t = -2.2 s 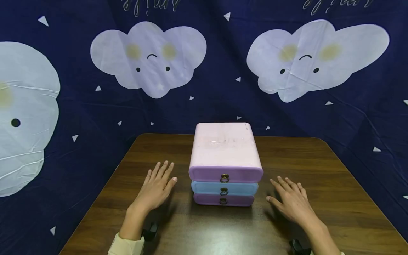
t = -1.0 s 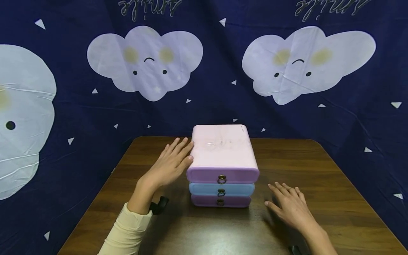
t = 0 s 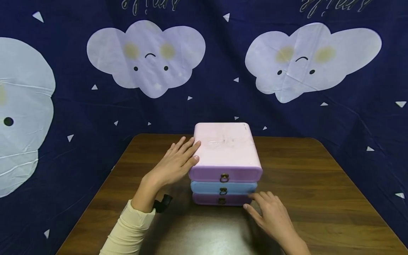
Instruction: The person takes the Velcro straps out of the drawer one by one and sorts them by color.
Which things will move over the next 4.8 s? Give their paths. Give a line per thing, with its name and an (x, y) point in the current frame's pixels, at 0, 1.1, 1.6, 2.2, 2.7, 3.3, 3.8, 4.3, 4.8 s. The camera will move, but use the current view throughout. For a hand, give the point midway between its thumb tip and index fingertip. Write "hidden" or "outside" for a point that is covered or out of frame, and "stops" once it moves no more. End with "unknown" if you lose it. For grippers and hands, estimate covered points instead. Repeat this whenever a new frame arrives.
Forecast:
purple plastic drawer: (225, 174) (226, 174) (226, 174) (226, 177) (226, 183) (226, 191) (226, 197) (227, 201) (226, 202)
right hand: (247, 202) (225, 184) (218, 182) (220, 187) (219, 197) (220, 210) (221, 222) (221, 232) (225, 235)

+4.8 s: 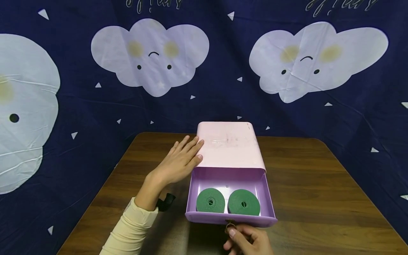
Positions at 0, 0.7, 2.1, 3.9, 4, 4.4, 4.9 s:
green Velcro roll: (244, 203) (244, 203) (244, 203) (246, 201) (247, 199) (255, 193) (272, 175)
right hand: (229, 234) (270, 223) (247, 198) (243, 206) (245, 203) (254, 194) (272, 175)

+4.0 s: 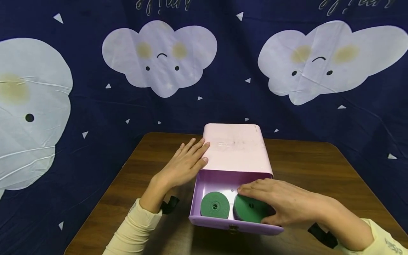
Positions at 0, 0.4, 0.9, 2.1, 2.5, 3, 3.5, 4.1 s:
green Velcro roll: (251, 206) (259, 199) (278, 181) (280, 168) (277, 173) (276, 180) (276, 182) (274, 183)
right hand: (250, 208) (259, 200) (280, 181) (281, 167) (275, 173) (272, 179) (272, 181) (281, 169)

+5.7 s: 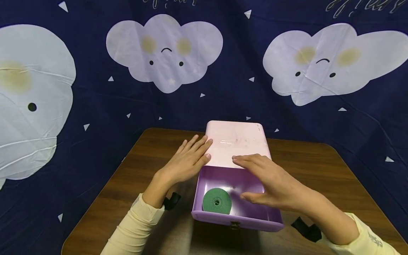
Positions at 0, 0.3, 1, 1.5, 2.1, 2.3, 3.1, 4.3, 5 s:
green Velcro roll: (217, 202) (217, 202) (217, 202) (217, 204) (219, 203) (222, 200) (247, 179) (303, 158) (300, 172)
right hand: (237, 178) (229, 189) (219, 202) (217, 205) (219, 205) (222, 201) (247, 181) (303, 161) (300, 173)

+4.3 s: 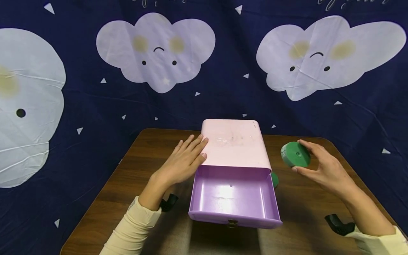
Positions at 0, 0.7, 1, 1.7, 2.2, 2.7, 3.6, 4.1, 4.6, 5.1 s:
green Velcro roll: (296, 155) (295, 169) (291, 175) (288, 179) stops
right hand: (298, 157) (296, 169) (293, 175) (290, 180) (293, 174) (292, 164) (267, 208) (246, 238) (237, 236) (232, 234)

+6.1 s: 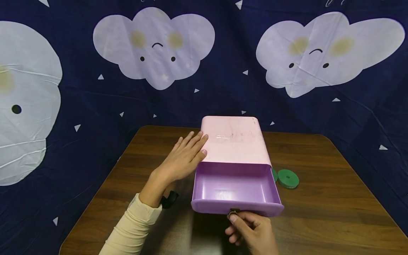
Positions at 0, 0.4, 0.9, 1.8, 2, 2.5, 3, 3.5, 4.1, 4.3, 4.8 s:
purple plastic drawer: (237, 192) (237, 184) (235, 177) (234, 168) stops
right hand: (230, 220) (231, 204) (228, 190) (227, 176) (229, 176) (241, 179) (242, 189) (235, 190) (225, 190) (225, 190) (226, 193)

